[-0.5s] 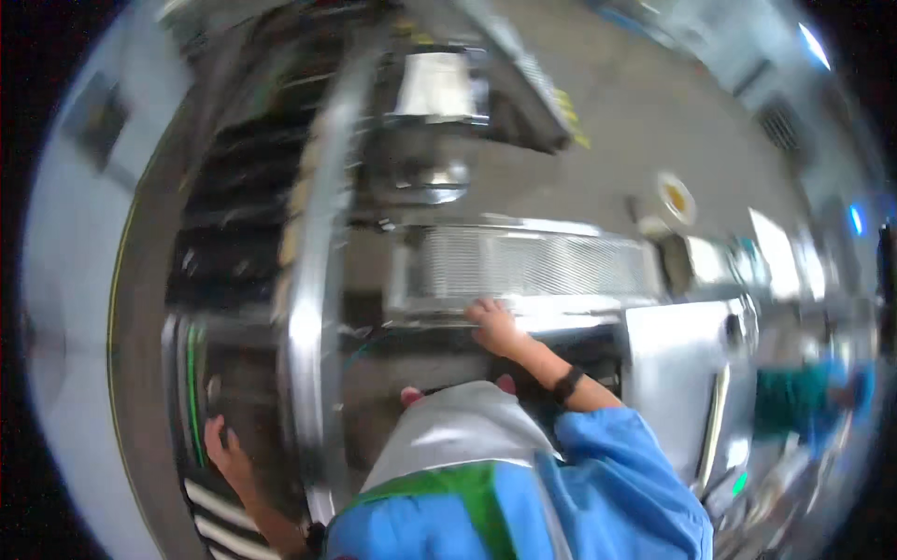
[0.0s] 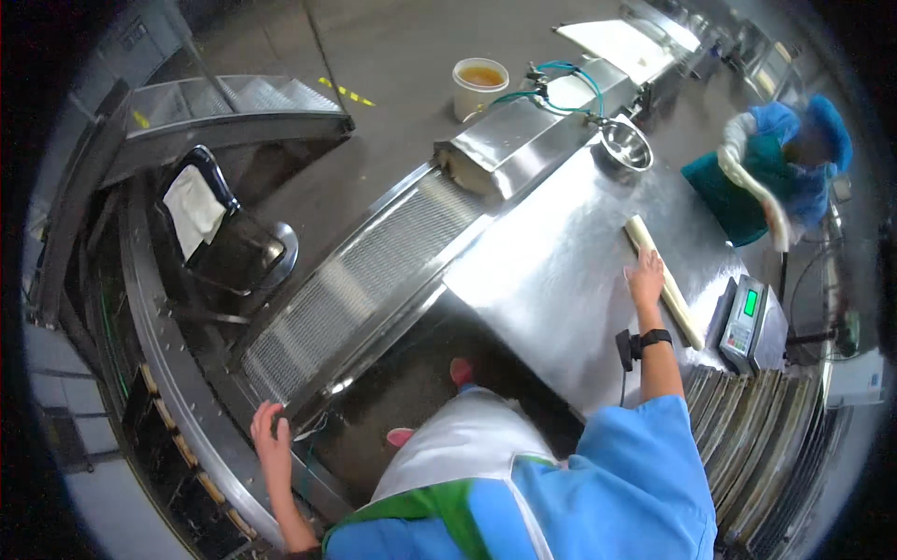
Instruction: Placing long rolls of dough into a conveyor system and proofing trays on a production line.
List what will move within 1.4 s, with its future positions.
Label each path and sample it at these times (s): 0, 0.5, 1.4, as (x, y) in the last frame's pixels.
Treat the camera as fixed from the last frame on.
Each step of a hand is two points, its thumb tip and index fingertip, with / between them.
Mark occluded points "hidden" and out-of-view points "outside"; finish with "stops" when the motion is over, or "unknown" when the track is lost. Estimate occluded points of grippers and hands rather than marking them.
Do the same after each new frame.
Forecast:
long pale roll of dough: (664, 281) (642, 244) (588, 278)
left hand: (282, 423)/(277, 410) (364, 383)/(361, 367) (513, 291)/(510, 271)
right hand: (631, 271)/(641, 246) (600, 239)/(605, 218) (600, 316)/(608, 293)

